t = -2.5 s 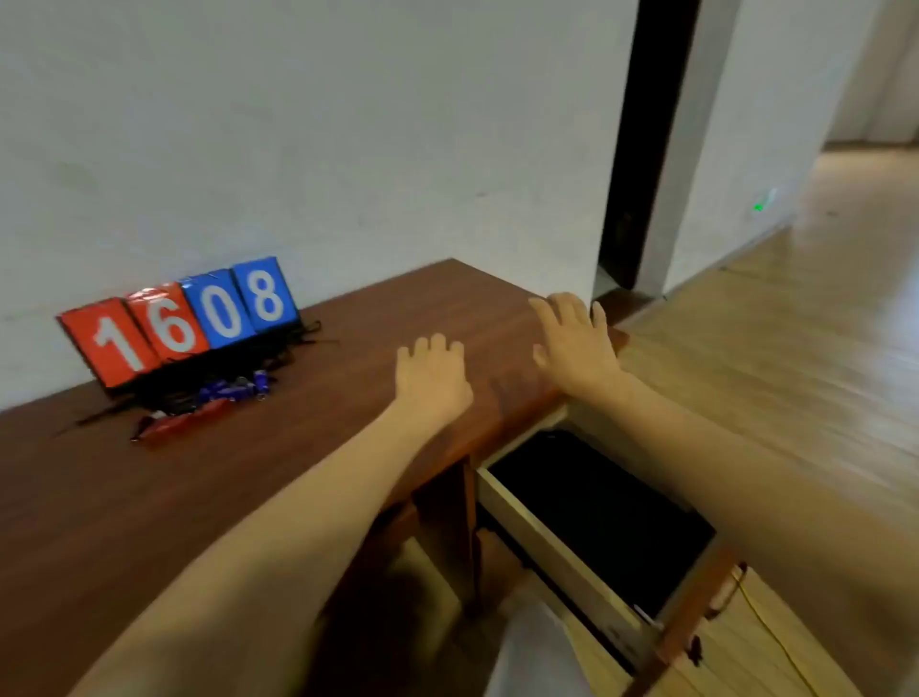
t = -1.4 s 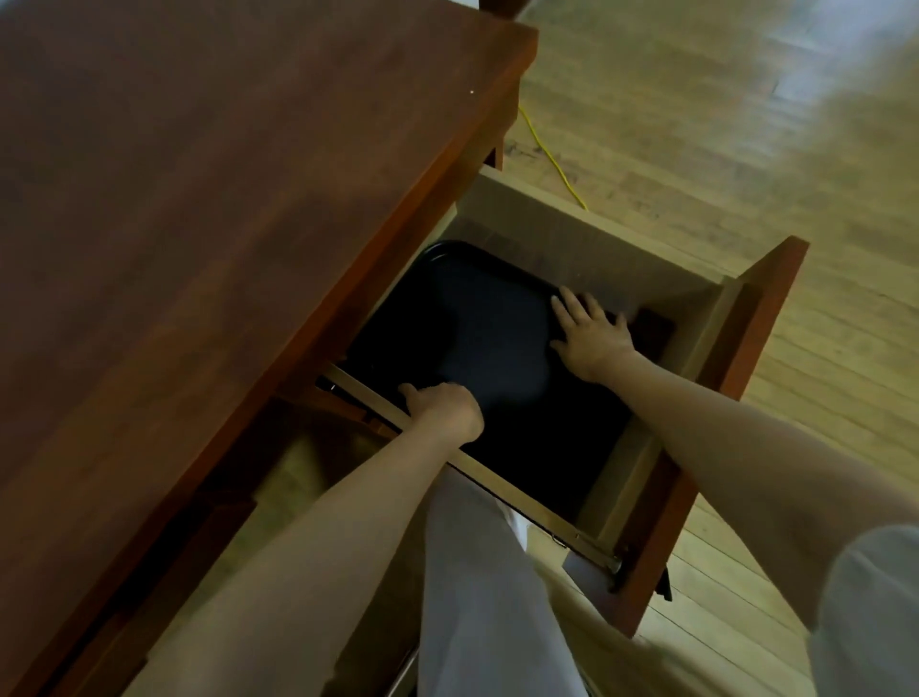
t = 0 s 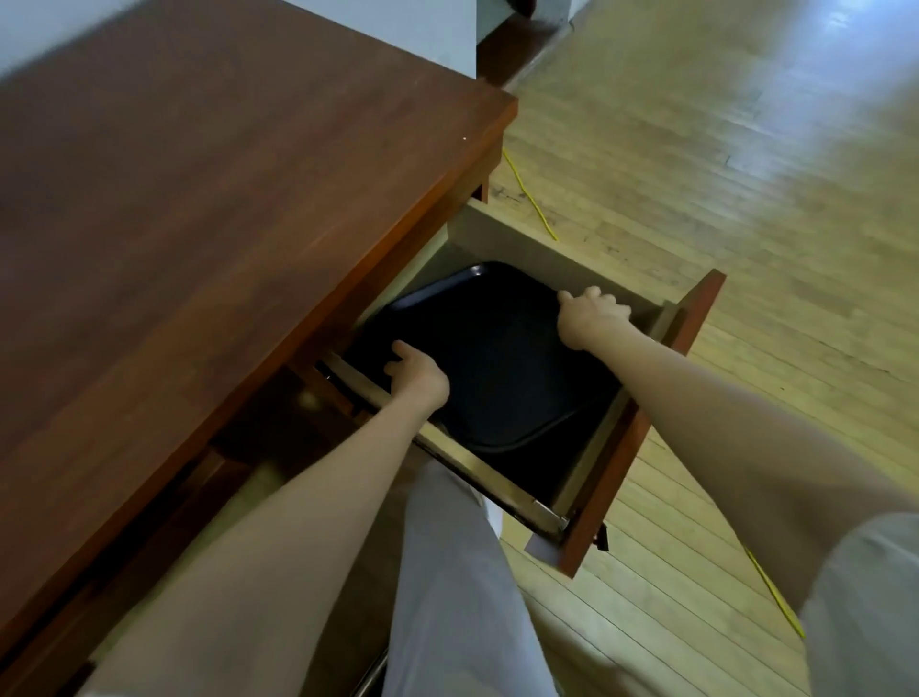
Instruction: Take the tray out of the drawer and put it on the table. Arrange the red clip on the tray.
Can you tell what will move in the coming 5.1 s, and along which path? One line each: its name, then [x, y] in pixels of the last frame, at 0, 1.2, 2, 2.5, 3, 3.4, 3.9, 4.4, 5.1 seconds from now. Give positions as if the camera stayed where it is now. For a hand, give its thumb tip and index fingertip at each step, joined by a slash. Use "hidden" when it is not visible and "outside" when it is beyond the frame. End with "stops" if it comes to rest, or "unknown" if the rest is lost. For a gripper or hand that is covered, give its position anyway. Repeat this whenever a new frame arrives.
black plastic tray: [481, 356] [428, 434] outside outside outside outside outside outside outside
left hand: [426, 378]/[394, 348] [262, 412]/[292, 385] outside outside outside outside outside outside outside
right hand: [577, 327]/[567, 294] [605, 437]/[606, 346] [64, 427]/[61, 416] outside/[6, 471] outside outside outside outside outside

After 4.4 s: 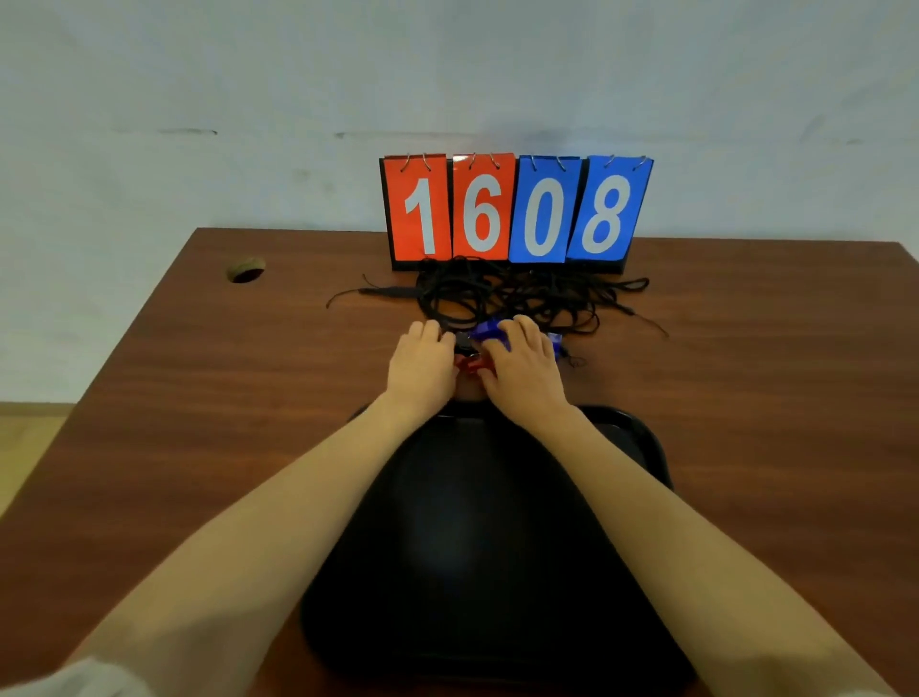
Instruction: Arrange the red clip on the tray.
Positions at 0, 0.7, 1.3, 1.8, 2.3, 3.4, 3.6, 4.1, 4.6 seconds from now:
red whistle clip: [430, 401] [405, 431] [382, 450] [370, 431] [371, 430] hidden hidden hidden hidden
red whistle clip: [475, 364] [480, 414] [468, 481] [417, 431] [402, 441] stops
left hand: [453, 358]/[449, 334] [428, 430]/[401, 423] [381, 477]/[387, 434] [365, 454]/[380, 413] [370, 453]/[384, 408] [400, 397]/[406, 360] [413, 368]/[416, 343] [420, 364]/[429, 328] [437, 363]/[423, 328]
right hand: [487, 361]/[487, 336] [481, 421]/[473, 390] [450, 496]/[454, 451] [403, 454]/[416, 390] [394, 460]/[402, 408] [456, 383]/[460, 344] [467, 358]/[467, 325] [458, 359]/[456, 335] [480, 358]/[475, 313]

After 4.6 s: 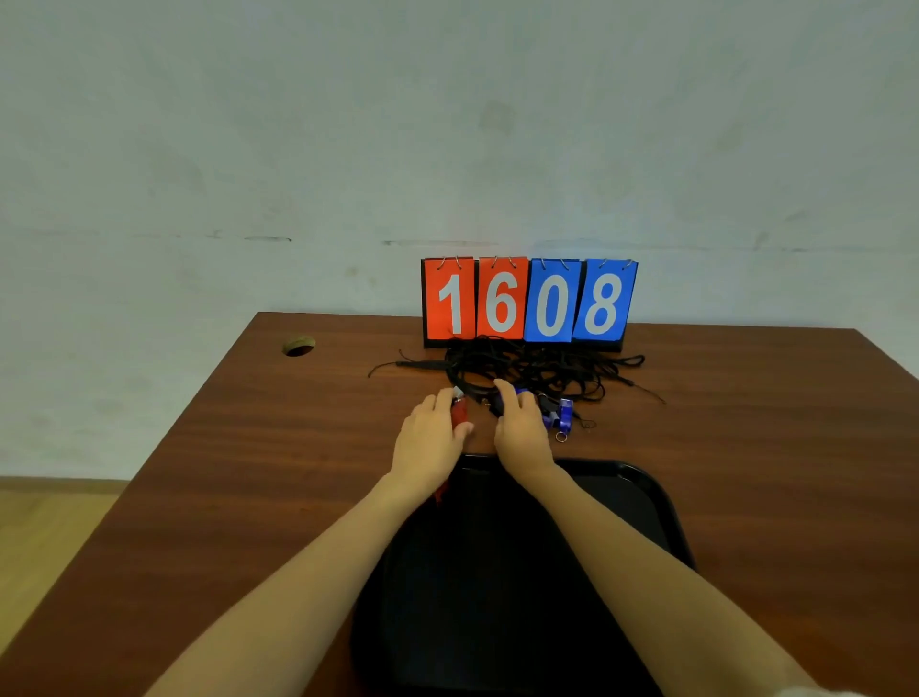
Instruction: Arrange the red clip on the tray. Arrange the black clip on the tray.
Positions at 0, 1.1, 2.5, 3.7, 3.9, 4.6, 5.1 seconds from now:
red whistle clip: [459, 412] [472, 484] stops
black whistle clip: [497, 405] [550, 477] [528, 473] [500, 478] [497, 480] stops
black whistle clip: [448, 401] [448, 401] [448, 401] [448, 401] [448, 401] [457, 394] [463, 388]
black whistle clip: [547, 406] [547, 406] [547, 406] [547, 406] [547, 406] [549, 386] [551, 370]
left hand: [471, 418]/[458, 389] [483, 504]/[479, 472] [444, 497]/[446, 460] [455, 528]/[461, 497] [450, 514]/[468, 483] [445, 407]/[451, 390] [459, 391]/[456, 376]
right hand: [505, 418]/[500, 380] [537, 481]/[537, 454] [516, 474]/[534, 464] [480, 484]/[504, 472] [492, 468]/[513, 462] [540, 397]/[543, 386] [550, 375]/[555, 356]

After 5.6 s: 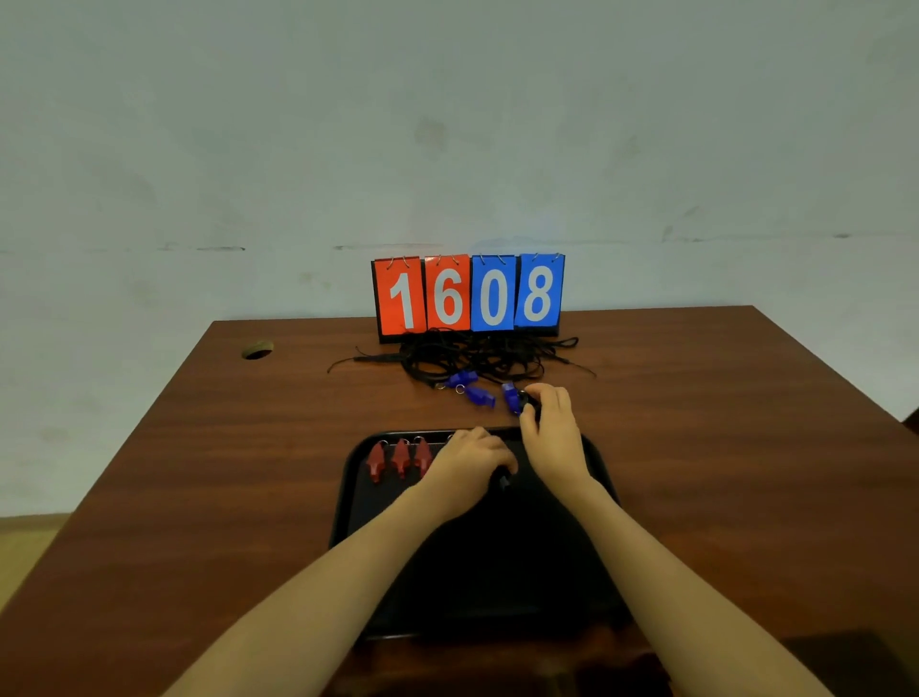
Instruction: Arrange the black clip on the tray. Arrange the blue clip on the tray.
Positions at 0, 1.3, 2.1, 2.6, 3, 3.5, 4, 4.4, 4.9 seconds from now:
black whistle clip: [501, 476] [479, 462] [478, 463] [483, 461] [486, 458] [476, 453] [476, 453] [476, 453] hidden
black whistle clip: [530, 402] [527, 454] [510, 446] [504, 455] stops
blue whistle clip: [513, 398] [513, 398] [513, 398] [513, 398] [513, 398] [511, 395] [506, 397] [509, 394] [545, 402]
blue whistle clip: [480, 395] [480, 395] [480, 395] [480, 395] [480, 395] [480, 395] [483, 398] [481, 388] [504, 414]
left hand: [491, 471]/[517, 463] [483, 465]/[480, 442] [479, 462]/[480, 445] [478, 459]/[480, 440] [479, 460]/[481, 439] [454, 411]/[460, 386] [471, 400]/[478, 378] [474, 386]/[468, 379] [504, 416]/[501, 394]
right hand: [529, 403]/[528, 387] [518, 454]/[526, 433] [500, 442]/[507, 435] [497, 468]/[505, 436] [495, 471]/[506, 438] [514, 404]/[517, 384] [508, 396]/[508, 386] [514, 401]/[509, 382] [545, 403]/[541, 385]

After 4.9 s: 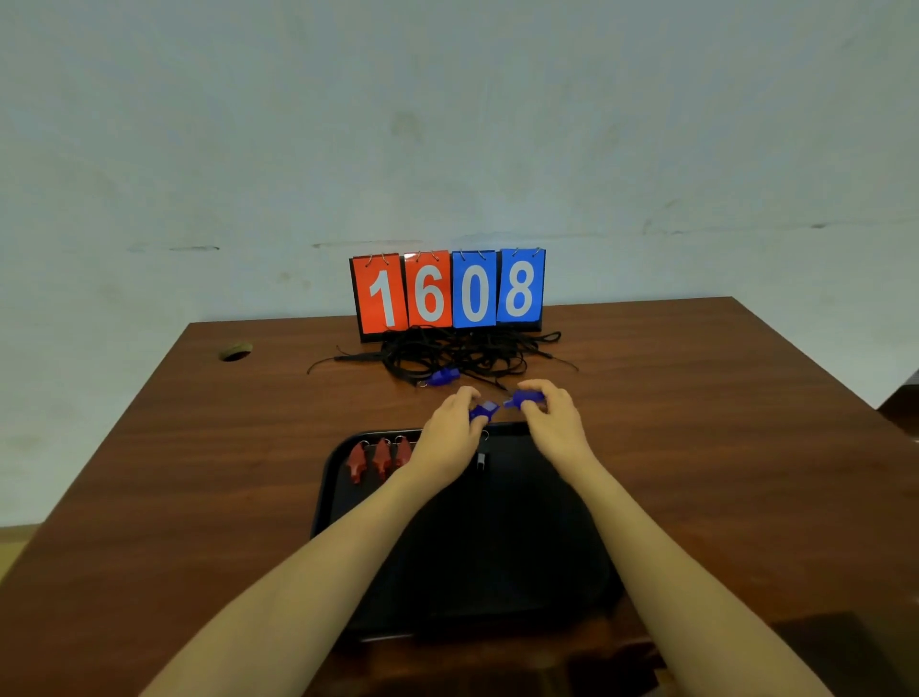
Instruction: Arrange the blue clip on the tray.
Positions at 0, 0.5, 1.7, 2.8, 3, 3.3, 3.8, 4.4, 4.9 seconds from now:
blue whistle clip: [526, 398] [514, 453] hidden [507, 448] stops
blue whistle clip: [484, 411] [477, 440] [456, 465] [543, 436] [546, 449] [534, 450] [529, 442] [529, 444] hidden
left hand: [484, 413]/[481, 391] [477, 436]/[475, 421] [454, 467]/[458, 448] [488, 455]/[492, 422] [481, 458]/[486, 430] [485, 457]/[489, 430] [513, 459]/[515, 432] [499, 454]/[513, 433] [468, 442]/[484, 413]
right hand: [525, 399]/[521, 381] [509, 442]/[524, 440] [474, 459]/[482, 428] [558, 436]/[552, 413] [559, 448]/[559, 423] [537, 459]/[541, 440] [522, 453]/[538, 443] [521, 458]/[537, 442] [511, 406]/[519, 392]

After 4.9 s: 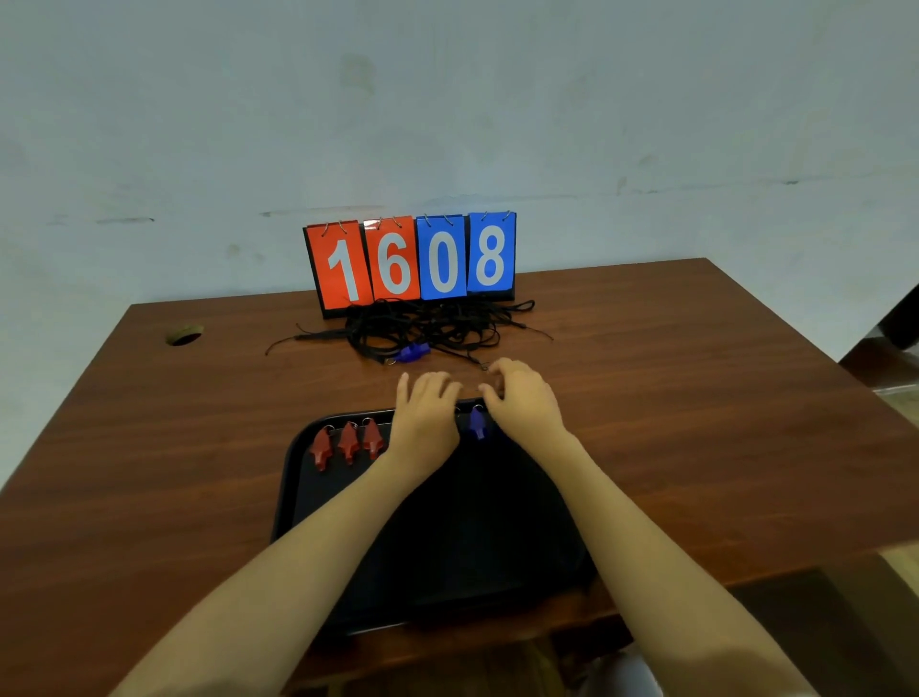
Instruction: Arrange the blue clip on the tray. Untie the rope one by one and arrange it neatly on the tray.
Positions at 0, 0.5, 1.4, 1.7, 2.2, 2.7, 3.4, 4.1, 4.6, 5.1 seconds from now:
blue whistle clip: [414, 351] [411, 351] [475, 376] [526, 378] [529, 421] stops
black lanyard rope: [470, 325] [470, 325] [470, 325] [470, 325] [470, 325] [470, 325] [470, 325] [444, 317] [446, 253] [403, 177]
left hand: [439, 421]/[455, 390] [397, 363]/[398, 343] [460, 376]/[460, 368] [468, 396]/[470, 364] [491, 447]/[507, 405] [489, 450]/[507, 413] [437, 355]/[442, 332] [412, 348]/[413, 332] [432, 241]/[423, 212] [365, 187]/[370, 186]
right hand: [482, 382]/[491, 367] [425, 355]/[419, 337] [490, 382]/[472, 362] [530, 400]/[531, 376] [528, 429]/[539, 417] [530, 431]/[542, 422] [481, 338]/[477, 322] [440, 305]/[440, 303] [447, 192]/[433, 194] [441, 195]/[438, 180]

